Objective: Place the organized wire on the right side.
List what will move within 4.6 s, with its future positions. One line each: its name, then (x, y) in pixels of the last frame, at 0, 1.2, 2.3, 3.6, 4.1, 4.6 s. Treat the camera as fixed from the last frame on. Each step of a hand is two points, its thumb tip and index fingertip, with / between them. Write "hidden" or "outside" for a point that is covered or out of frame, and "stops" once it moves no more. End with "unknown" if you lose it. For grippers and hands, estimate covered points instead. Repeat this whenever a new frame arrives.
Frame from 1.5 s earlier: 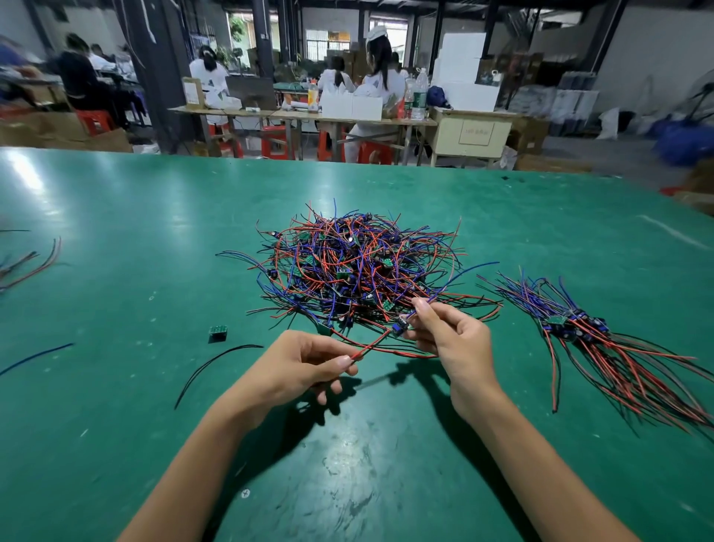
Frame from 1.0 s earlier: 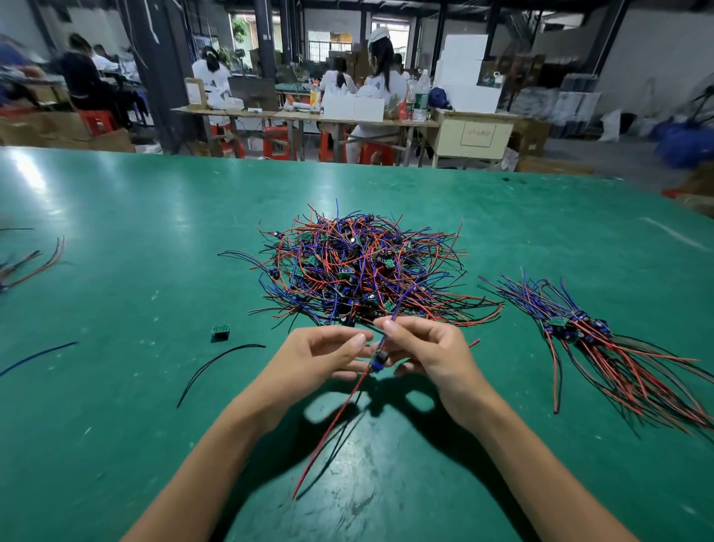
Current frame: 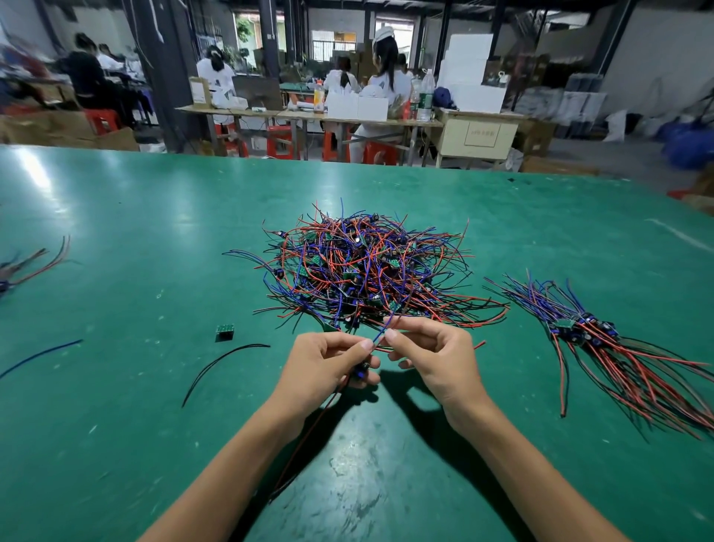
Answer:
small circuit module with red, black and blue wires: (361, 370) (368, 375) (385, 396) (366, 318) (397, 308) (373, 357)
left hand: (369, 344)/(376, 350) (382, 350)/(391, 359) (399, 376)/(404, 398) (352, 314)/(351, 308) (367, 324)/(358, 322) (373, 334)/(391, 340)
right hand: (388, 334)/(388, 324) (387, 325)/(383, 322) (423, 323)/(407, 323) (364, 335)/(374, 335) (414, 301)/(403, 305) (380, 336)/(373, 349)

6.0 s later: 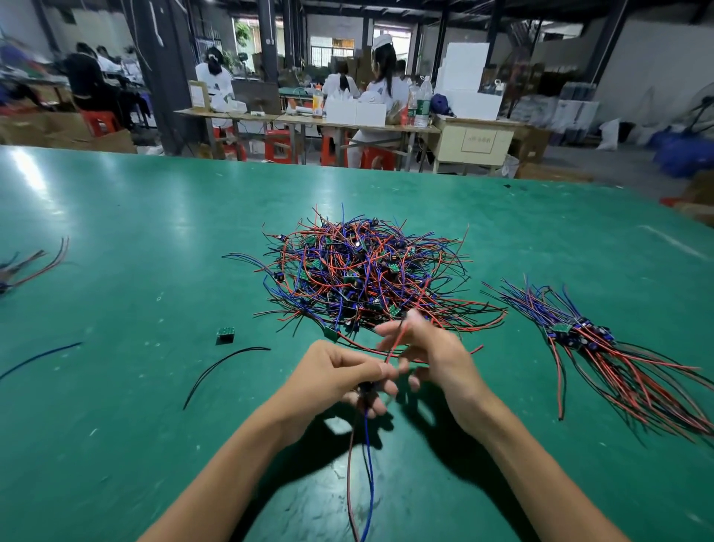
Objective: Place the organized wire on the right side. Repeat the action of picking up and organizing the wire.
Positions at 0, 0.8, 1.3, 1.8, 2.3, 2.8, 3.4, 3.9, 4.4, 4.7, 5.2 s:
small circuit module with red, black and blue wires: (367, 389) (399, 320) (401, 320) (408, 325) (405, 329) (407, 317) (545, 273) (576, 328) hidden hidden hidden
small circuit module with red, black and blue wires: hidden hidden hidden hidden (355, 324) (355, 324) (355, 324) (336, 353) (345, 350) (347, 342) (373, 332)
left hand: (388, 371)/(395, 380) (347, 337)/(346, 349) (341, 329)/(342, 340) (335, 314)/(342, 328) (335, 319)/(343, 329) (341, 330)/(344, 331) (345, 335)/(347, 319) (351, 356)/(361, 347) (369, 358)/(371, 344) (377, 349)/(366, 317) (358, 334)/(358, 330)
right hand: (405, 312)/(378, 333) (434, 307)/(418, 305) (433, 306)/(420, 307) (437, 303)/(427, 315) (432, 305)/(422, 316) (437, 309)/(429, 303) (564, 290)/(570, 281) (581, 326)/(604, 321) (397, 332)/(395, 314) (394, 349)/(384, 343) (402, 333)/(409, 350)

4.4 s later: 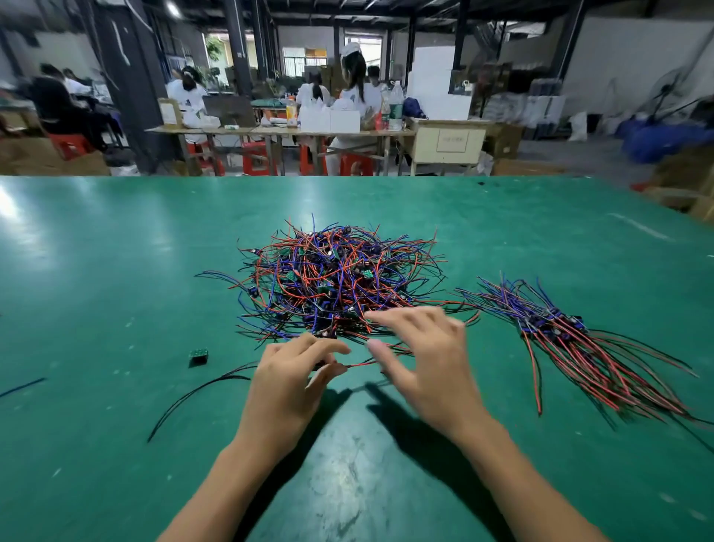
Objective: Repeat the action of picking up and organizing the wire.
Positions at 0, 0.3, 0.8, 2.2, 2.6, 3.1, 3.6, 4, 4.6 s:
small circuit module with red, black and blue wires: (318, 363) (320, 355) (344, 344) (369, 367) (371, 364) (371, 361) (385, 349) (372, 366) (354, 384)
left hand: (344, 369)/(345, 355) (349, 360)/(338, 328) (329, 347)/(330, 342) (373, 398)/(372, 370) (375, 394)/(372, 365) (365, 390)/(381, 366) (378, 404)/(391, 379) (364, 356)/(384, 367) (359, 361)/(369, 368)
right hand: (369, 341)/(366, 322) (368, 358)/(358, 353) (372, 341)/(383, 358) (369, 343)/(368, 342) (375, 335)/(375, 343) (378, 337)/(378, 338) (393, 328)/(391, 328) (372, 339)/(370, 347) (360, 347)/(346, 351)

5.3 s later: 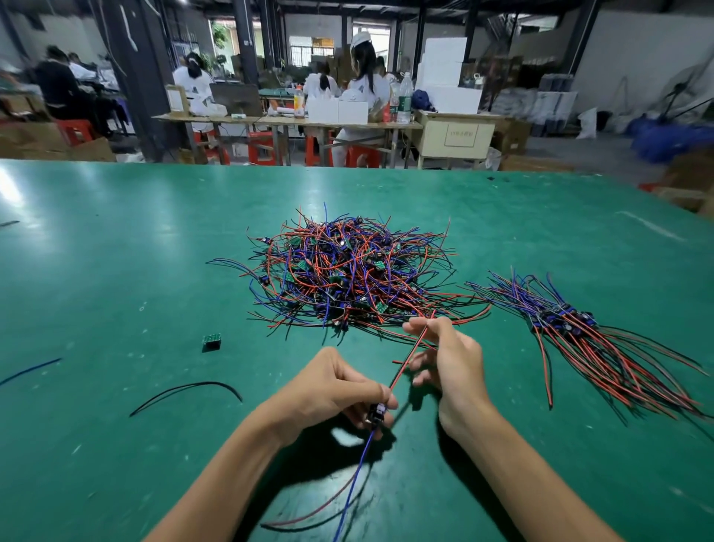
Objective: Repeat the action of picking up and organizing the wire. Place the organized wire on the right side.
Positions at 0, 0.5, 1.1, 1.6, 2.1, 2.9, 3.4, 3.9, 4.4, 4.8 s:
small circuit module with red, black and blue wires: (377, 413) (371, 414) (364, 329) (383, 328) (378, 381) (368, 384) (373, 400) (367, 393) (394, 345) (449, 327)
left hand: (387, 398)/(393, 415) (386, 396)/(392, 407) (352, 327)/(357, 318) (364, 335)/(350, 324) (379, 350)/(392, 344) (377, 357)/(394, 361) (391, 378)/(401, 391) (382, 372)/(395, 382) (367, 359)/(373, 354) (370, 357)/(366, 369)
right hand: (427, 325)/(408, 325) (429, 306)/(408, 304) (372, 334)/(364, 341) (392, 319)/(383, 323) (376, 354)/(374, 353) (375, 340)/(351, 342) (420, 327)/(395, 328) (425, 311)/(401, 317) (434, 307)/(417, 316) (498, 295)/(476, 301)

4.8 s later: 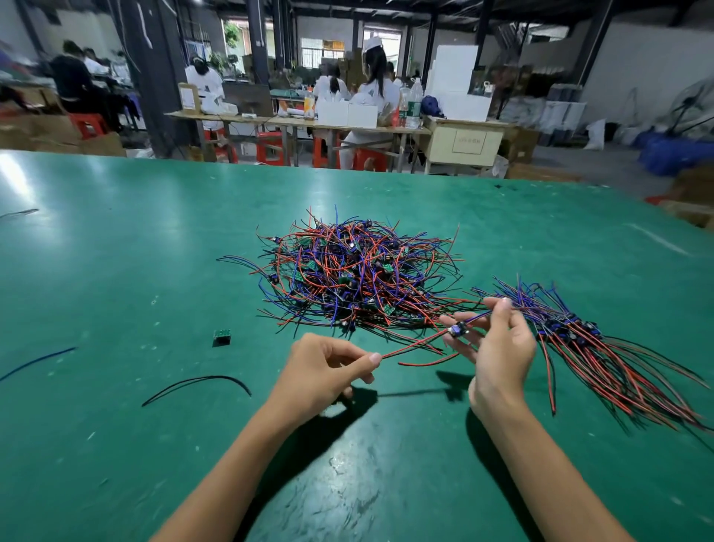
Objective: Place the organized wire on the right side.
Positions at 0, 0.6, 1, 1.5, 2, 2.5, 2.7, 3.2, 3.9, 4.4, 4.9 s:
small circuit module with red, black and blue wires: (457, 330) (557, 320) hidden hidden hidden hidden hidden hidden hidden hidden hidden
small circuit module with red, black and blue wires: hidden hidden hidden hidden (425, 314) (366, 329) (376, 324) (390, 328) (414, 314) (398, 367) (393, 378)
left hand: (378, 356)/(374, 368) (365, 349)/(371, 357) (361, 350)/(370, 358) (360, 350)/(369, 357) (378, 351)/(376, 359) (360, 316)/(384, 318) (374, 326)/(379, 307) (371, 335)/(378, 320) (344, 320)/(333, 298) (393, 349)/(400, 351) (400, 365)/(404, 360)
right hand: (505, 301)/(484, 305) (513, 311)/(539, 303) (483, 317)/(477, 308) (442, 336)/(450, 328) (475, 303)/(471, 311) (410, 332)/(406, 339) (420, 328)/(409, 320) (417, 310)/(402, 325) (442, 303)/(426, 319) (404, 328)/(403, 353) (395, 332)/(384, 348)

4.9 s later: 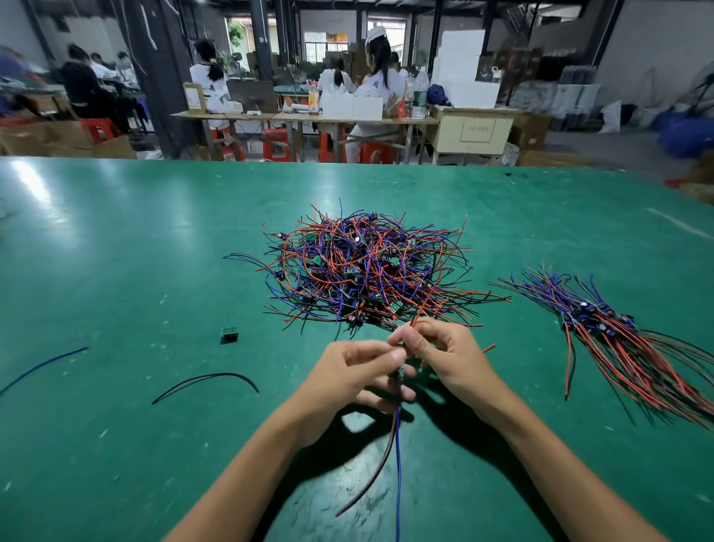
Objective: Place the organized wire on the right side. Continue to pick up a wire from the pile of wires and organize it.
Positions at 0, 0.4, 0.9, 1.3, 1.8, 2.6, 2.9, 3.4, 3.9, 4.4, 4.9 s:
small circuit module with red, black and blue wires: (399, 374) (381, 381) (383, 406) (390, 376) (379, 327) (406, 351) (385, 366) (384, 374) (402, 409) (388, 368) (437, 323)
left hand: (407, 361)/(411, 355) (388, 358)/(394, 372) (410, 387)/(404, 398) (404, 353)/(411, 361) (369, 323)/(370, 317) (375, 319)/(391, 327) (392, 348)/(403, 356) (391, 354)/(401, 380) (413, 387)/(422, 406) (393, 348)/(409, 368) (391, 356)/(400, 370)
right hand: (401, 328)/(390, 344) (391, 333)/(370, 349) (436, 313)/(414, 320) (433, 299)/(405, 305) (386, 326)/(389, 328) (401, 321)/(407, 343) (393, 327)/(382, 327) (388, 335)/(372, 350) (442, 316)/(430, 327) (387, 331)/(376, 351) (450, 296)/(432, 303)

